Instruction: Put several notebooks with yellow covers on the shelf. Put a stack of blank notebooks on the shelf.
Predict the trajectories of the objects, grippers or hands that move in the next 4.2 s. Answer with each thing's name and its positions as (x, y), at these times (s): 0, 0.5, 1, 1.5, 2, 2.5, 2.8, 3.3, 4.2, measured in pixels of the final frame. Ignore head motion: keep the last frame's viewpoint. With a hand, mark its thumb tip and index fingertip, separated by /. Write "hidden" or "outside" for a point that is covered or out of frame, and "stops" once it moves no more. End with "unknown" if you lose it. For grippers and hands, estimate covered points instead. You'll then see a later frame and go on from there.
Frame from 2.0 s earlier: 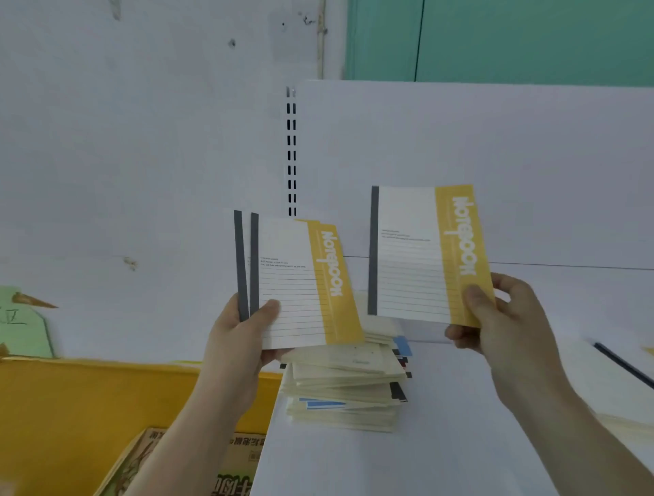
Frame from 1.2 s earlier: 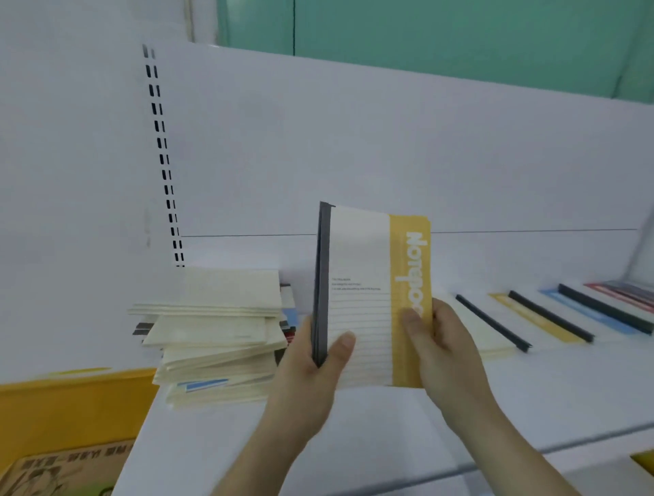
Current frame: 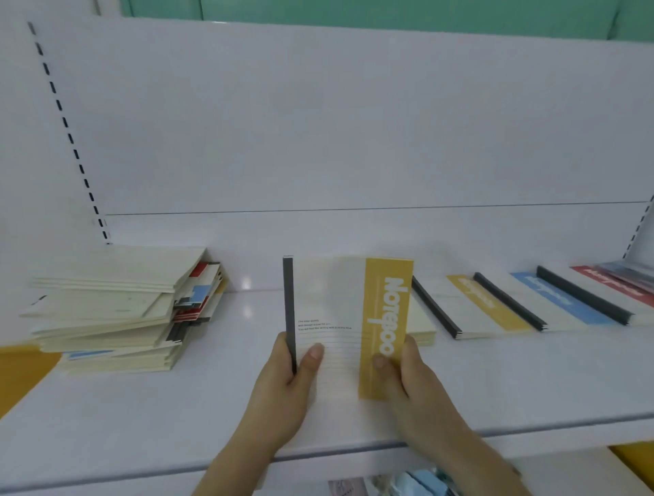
yellow-striped notebooks: (346, 327) (453, 307) (468, 293) (454, 310) (456, 308) (455, 308) (455, 308) (440, 293) (440, 293)
left hand: (316, 344)/(313, 342) (437, 309)/(426, 309) (527, 340)/(460, 276) (491, 337)/(444, 313) (478, 332)/(447, 315) (473, 332)/(445, 315) (474, 335)/(442, 309) (459, 301)/(423, 290) (144, 354)/(127, 333)
right hand: (378, 351)/(379, 351) (518, 338)/(515, 307) (534, 297)/(523, 297) (504, 301)/(515, 312) (507, 329)/(490, 294) (511, 332)/(486, 295) (513, 331)/(487, 297) (487, 313)/(463, 296) (189, 338)/(203, 299)

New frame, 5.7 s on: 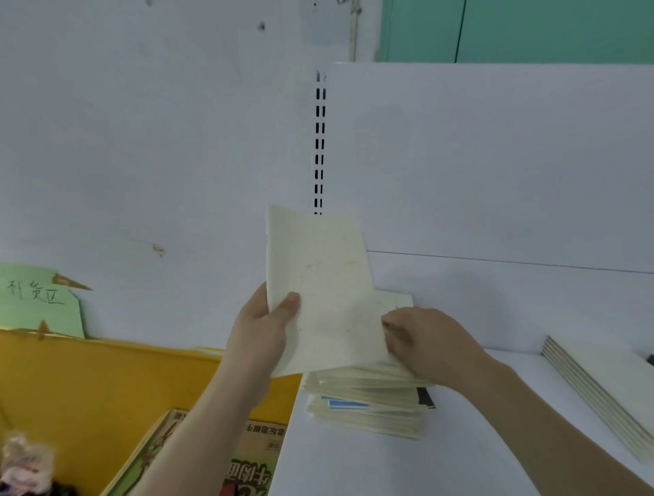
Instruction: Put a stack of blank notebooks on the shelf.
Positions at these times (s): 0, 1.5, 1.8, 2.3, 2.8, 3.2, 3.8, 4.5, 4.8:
stack of large cream notebooks: (322, 291) (327, 290) (309, 297) (318, 292) (381, 289) (450, 316) (560, 390) (599, 369) (631, 365)
left hand: (292, 288)/(298, 279) (307, 294)/(305, 272) (286, 301)/(285, 280) (295, 293)/(293, 274) (380, 292)/(388, 288) (454, 328)/(447, 305) (558, 422)/(516, 381) (635, 364)/(580, 363) (646, 367)/(602, 354)
right hand: (382, 329)/(394, 340) (407, 313)/(396, 299) (379, 328)/(387, 328) (441, 286)/(439, 285) (397, 355)/(405, 318) (499, 352)/(516, 314) (627, 443)/(649, 405) outside outside

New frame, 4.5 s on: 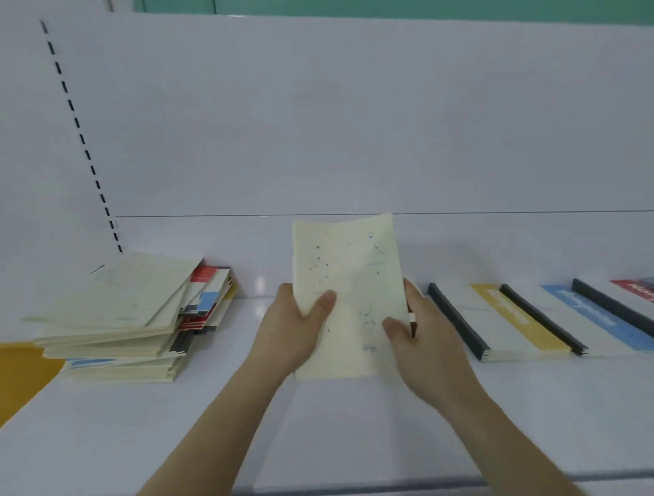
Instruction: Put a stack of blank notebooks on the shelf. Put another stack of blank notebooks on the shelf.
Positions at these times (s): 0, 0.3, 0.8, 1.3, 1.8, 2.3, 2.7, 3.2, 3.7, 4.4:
stack of large cream notebooks: (349, 299) (397, 292) (396, 310) (391, 313) (408, 308) stops
stack of small cream notebooks: (121, 291) (121, 291) (121, 291) (121, 291) (121, 291) (121, 291) (144, 289) (189, 280) (195, 257) (186, 247)
left hand: (330, 287)/(309, 294) (373, 291)/(357, 286) (376, 297)/(364, 316) (366, 307)/(374, 298) (315, 300)/(300, 276) (116, 295)/(102, 275) (105, 311)/(99, 299) (79, 300)/(73, 306) (71, 288)/(60, 287) (79, 272)/(84, 262)
right hand: (388, 316)/(383, 280) (436, 297)/(419, 283) (437, 309)/(436, 314) (431, 312)/(430, 313) (367, 300)/(373, 268) (171, 307)/(195, 286) (157, 292)/(179, 315) (220, 265)/(230, 259) (230, 256)/(242, 246) (222, 254)/(222, 248)

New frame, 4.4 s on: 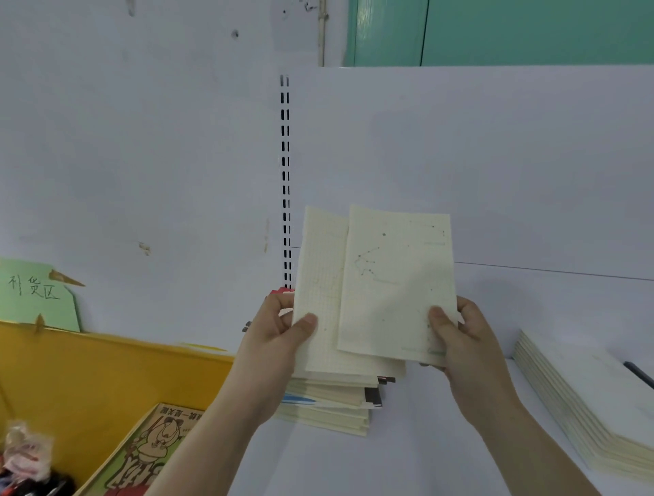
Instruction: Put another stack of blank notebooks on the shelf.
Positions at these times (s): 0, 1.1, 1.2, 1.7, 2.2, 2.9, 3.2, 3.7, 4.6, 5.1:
stack of small cream notebooks: (378, 289) (407, 284) (422, 278) (437, 289) (412, 297) (388, 354) (402, 310) (407, 320) (377, 328) (451, 334)
left hand: (309, 310)/(310, 300) (325, 231)/(318, 256) (326, 230)/(328, 249) (356, 254)/(359, 248) (313, 313)/(335, 299) (308, 314)/(345, 330) (330, 319)/(329, 285) (380, 326)/(363, 299) (297, 314)/(296, 308) (420, 342)/(411, 336)
right hand: (433, 307)/(430, 299) (497, 308)/(486, 299) (503, 307)/(493, 295) (505, 305)/(495, 294) (463, 319)/(452, 314) (435, 352)/(433, 347) (461, 334)/(460, 325) (448, 346)/(453, 319) (427, 338)/(422, 329) (488, 348)/(489, 319)

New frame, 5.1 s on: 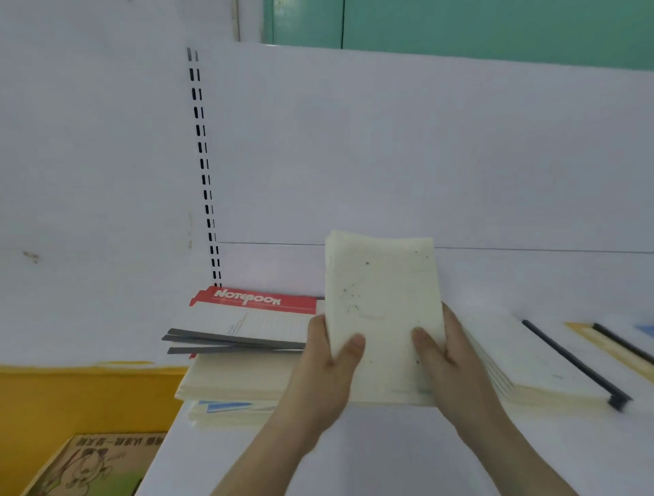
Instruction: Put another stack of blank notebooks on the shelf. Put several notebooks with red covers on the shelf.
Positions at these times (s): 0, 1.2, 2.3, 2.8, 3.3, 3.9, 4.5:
stack of small cream notebooks: (384, 317) (425, 368) stops
red-striped notebooks: (250, 319) (250, 319) (250, 319) (266, 320) (229, 283) (182, 293) (226, 288)
left hand: (356, 329)/(347, 324) (417, 417)/(386, 365) (369, 345)/(363, 336) (262, 344)/(250, 335) (258, 276)/(265, 286) (165, 298)/(163, 281) (224, 299)/(235, 293)
right hand: (417, 326)/(417, 298) (427, 424)/(430, 380) (391, 365)/(381, 331) (291, 348)/(287, 330) (269, 334)/(261, 311) (288, 331)/(290, 329) (221, 362)/(222, 326)

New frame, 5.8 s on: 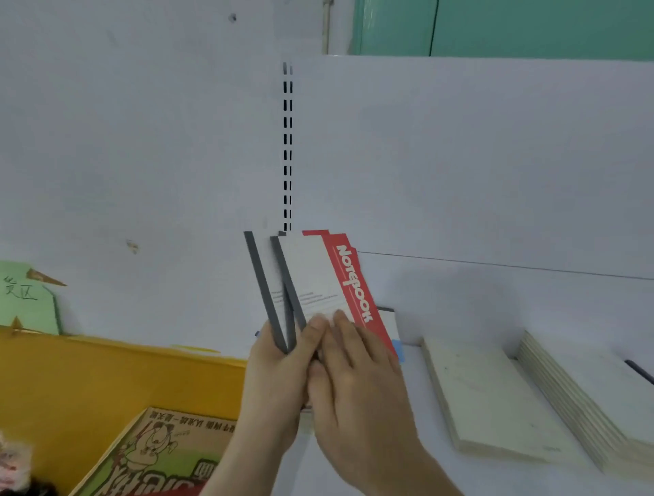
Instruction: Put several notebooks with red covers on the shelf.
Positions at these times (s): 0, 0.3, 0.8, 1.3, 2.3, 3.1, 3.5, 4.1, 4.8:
red-striped notebooks: (322, 295) (394, 321) (468, 409) (535, 422) outside outside outside outside outside
left hand: (315, 310)/(316, 304) (381, 339)/(375, 331) (422, 426)/(425, 391) (483, 426)/(483, 409) outside outside outside outside outside
right hand: (315, 354)/(317, 323) (436, 318)/(436, 309) (489, 445)/(506, 408) (587, 484)/(588, 430) outside outside outside outside outside

